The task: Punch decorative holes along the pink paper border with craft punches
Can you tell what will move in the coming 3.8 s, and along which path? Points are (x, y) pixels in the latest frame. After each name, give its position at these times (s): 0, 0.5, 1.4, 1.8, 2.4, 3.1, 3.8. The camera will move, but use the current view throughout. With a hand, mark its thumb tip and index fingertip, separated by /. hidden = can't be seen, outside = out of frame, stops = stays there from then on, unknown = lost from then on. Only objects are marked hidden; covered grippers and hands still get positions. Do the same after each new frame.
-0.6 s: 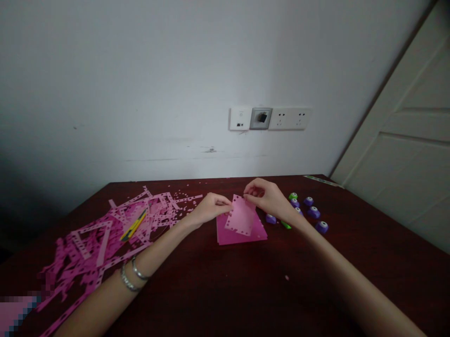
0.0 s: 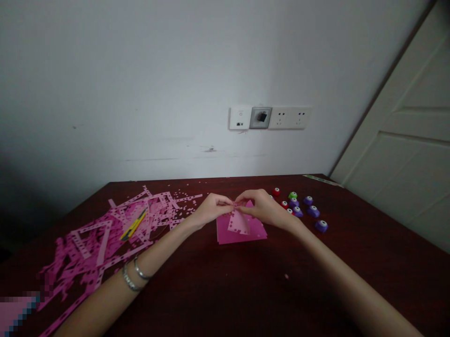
small light pink paper with punched border: (239, 220) (238, 194) (238, 200) (237, 201) (235, 206) (204, 179) (215, 172)
left hand: (236, 209)/(238, 209) (236, 205)/(236, 203) (238, 208)/(239, 212) (239, 209)/(239, 213) (238, 210)/(240, 215) (202, 182)/(204, 186) (210, 191)/(213, 189)
right hand: (238, 207)/(234, 206) (236, 202)/(235, 205) (241, 211)/(242, 213) (240, 211)/(241, 213) (240, 213)/(240, 216) (205, 238)/(203, 241) (231, 188)/(217, 198)

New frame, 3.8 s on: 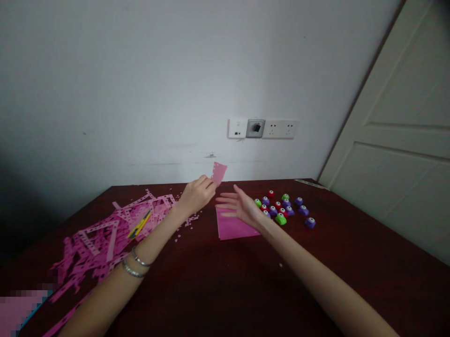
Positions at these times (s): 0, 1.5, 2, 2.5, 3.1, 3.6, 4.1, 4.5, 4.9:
small light pink paper with punched border: (219, 173) (165, 203) (157, 208) stops
dark pink paper sheets: (238, 223) (238, 223) (238, 223) (238, 220) (239, 220) (239, 219) (237, 219) (188, 206) (137, 198)
left hand: (214, 190)/(216, 189) (160, 196)/(154, 200) (206, 208)/(208, 205) unknown
right hand: (232, 188)/(220, 197) (252, 224)/(247, 224) (253, 228)/(246, 231) (253, 236)/(250, 240) (253, 239)/(251, 243) (253, 239)/(251, 243) (255, 231)/(249, 233) (245, 200)/(241, 202) (206, 201)/(201, 199)

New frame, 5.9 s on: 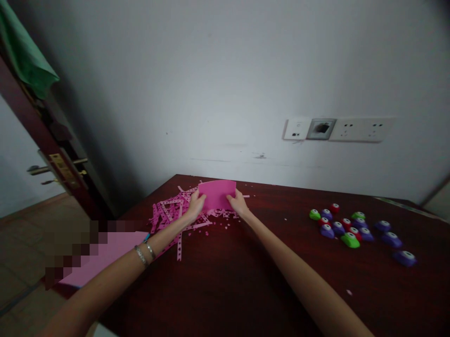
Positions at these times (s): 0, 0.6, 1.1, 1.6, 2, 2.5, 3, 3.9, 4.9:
dark pink paper sheets: (217, 195) (320, 168) (393, 223) (433, 286) (421, 290) (422, 287) (433, 283) (317, 275) (302, 269)
left hand: (206, 196)/(208, 190) outside/(371, 317) (315, 255)/(316, 237) (291, 233)/(288, 219) (282, 222)/(282, 213) (268, 214)/(263, 207) (358, 323)/(372, 305) (241, 191)/(243, 191) (271, 217)/(288, 217)
right hand: (228, 195)/(226, 189) (333, 177)/(337, 173) (420, 235)/(424, 227) outside outside/(443, 285) outside/(446, 282) outside (347, 269)/(340, 266) (348, 247)/(338, 238)

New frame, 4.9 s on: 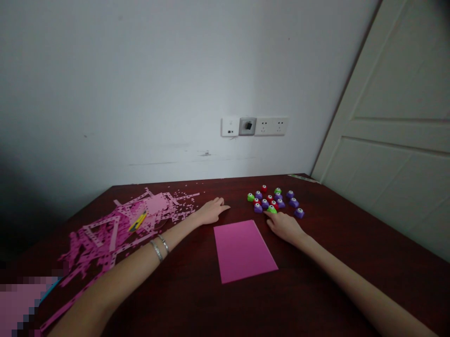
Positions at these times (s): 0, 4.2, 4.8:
plain light pink paper sheet: hidden outside (242, 212)
left hand: (216, 212)/(230, 207) outside (222, 199)/(223, 195)
right hand: (270, 219)/(265, 214) (180, 236)/(176, 236) (254, 213)/(252, 202)

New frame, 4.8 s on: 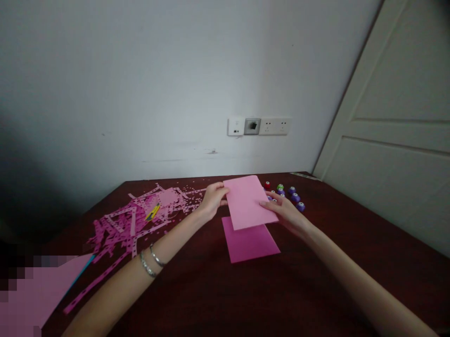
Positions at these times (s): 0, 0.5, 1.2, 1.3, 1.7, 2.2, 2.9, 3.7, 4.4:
dark pink paper sheets: (250, 241) (250, 241) (238, 255) (238, 254) hidden hidden hidden hidden hidden
plain light pink paper sheet: (249, 201) (247, 235) (249, 237) (250, 236) (243, 201) (238, 197) (236, 197) (235, 217) (237, 217)
left hand: (231, 190)/(232, 187) (236, 223)/(233, 215) (238, 229)/(234, 221) (239, 227)/(236, 220) (235, 195)/(234, 191) (227, 199)/(226, 191) (220, 200)/(221, 200) unknown
right hand: (260, 202)/(257, 194) (260, 234)/(263, 209) (261, 241)/(267, 221) (262, 238)/(267, 222) (254, 202)/(256, 206) (250, 203)/(247, 197) (249, 204)/(247, 199) (251, 218)/(248, 210) (256, 215)/(257, 211)

